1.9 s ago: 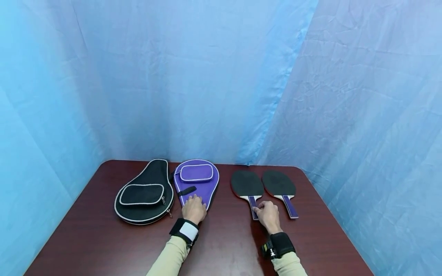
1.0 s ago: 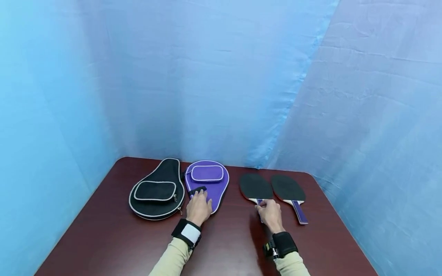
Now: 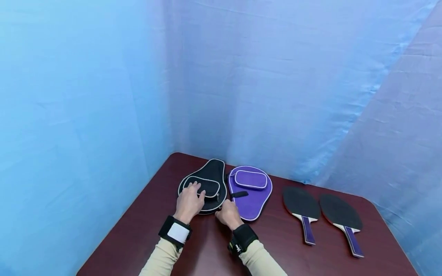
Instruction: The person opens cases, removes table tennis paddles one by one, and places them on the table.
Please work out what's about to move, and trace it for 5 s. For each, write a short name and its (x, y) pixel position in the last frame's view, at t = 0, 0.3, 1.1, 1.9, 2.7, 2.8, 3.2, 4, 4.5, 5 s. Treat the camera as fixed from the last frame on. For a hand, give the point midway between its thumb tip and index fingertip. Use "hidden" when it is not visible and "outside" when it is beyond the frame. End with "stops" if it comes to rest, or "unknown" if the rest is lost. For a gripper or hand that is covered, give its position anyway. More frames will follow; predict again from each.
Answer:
black paddle case with white piping: (204, 186) (204, 187) (204, 197) (205, 195) (205, 195) (205, 195) (197, 196) (197, 200) stops
left hand: (204, 186) (204, 186) (213, 196) (213, 198) (212, 197) (212, 197) (214, 193) (189, 190) (191, 194) (192, 194)
right hand: (220, 211) (221, 213) (233, 218) (211, 234) (206, 233) (206, 234) (211, 235) (230, 212) (229, 215) (223, 227)

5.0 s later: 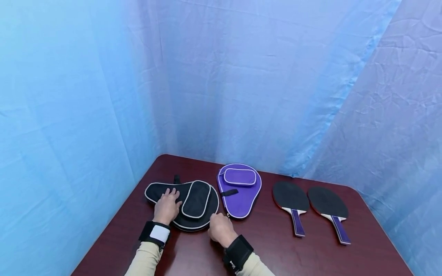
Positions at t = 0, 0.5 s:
right hand: (214, 226) (183, 236)

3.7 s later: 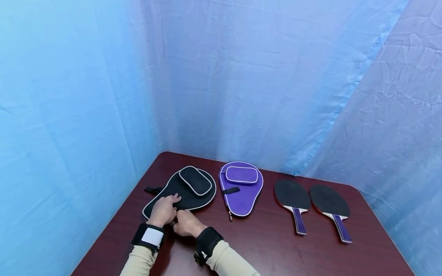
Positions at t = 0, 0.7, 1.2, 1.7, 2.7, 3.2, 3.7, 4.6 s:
black paddle case with white piping: (182, 192) (187, 191) (194, 193) stops
left hand: (178, 202) (188, 199) (203, 202) (208, 203) (209, 203) (209, 202) (209, 202) (205, 196)
right hand: (177, 224) (191, 225) (216, 216) (221, 225) (203, 238) (206, 237) (215, 208) (214, 201)

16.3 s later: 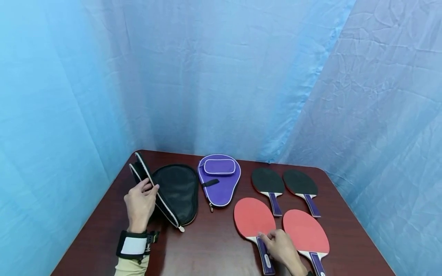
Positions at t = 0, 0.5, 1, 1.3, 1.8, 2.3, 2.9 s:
black paddle case with white piping: (168, 193) (174, 189) (175, 190) (175, 190) (175, 190) (173, 184) hidden
left hand: (155, 181) (173, 181) (179, 185) (186, 189) (189, 199) (185, 194) unknown
right hand: (263, 240) (264, 239) (261, 236) (259, 232) stops

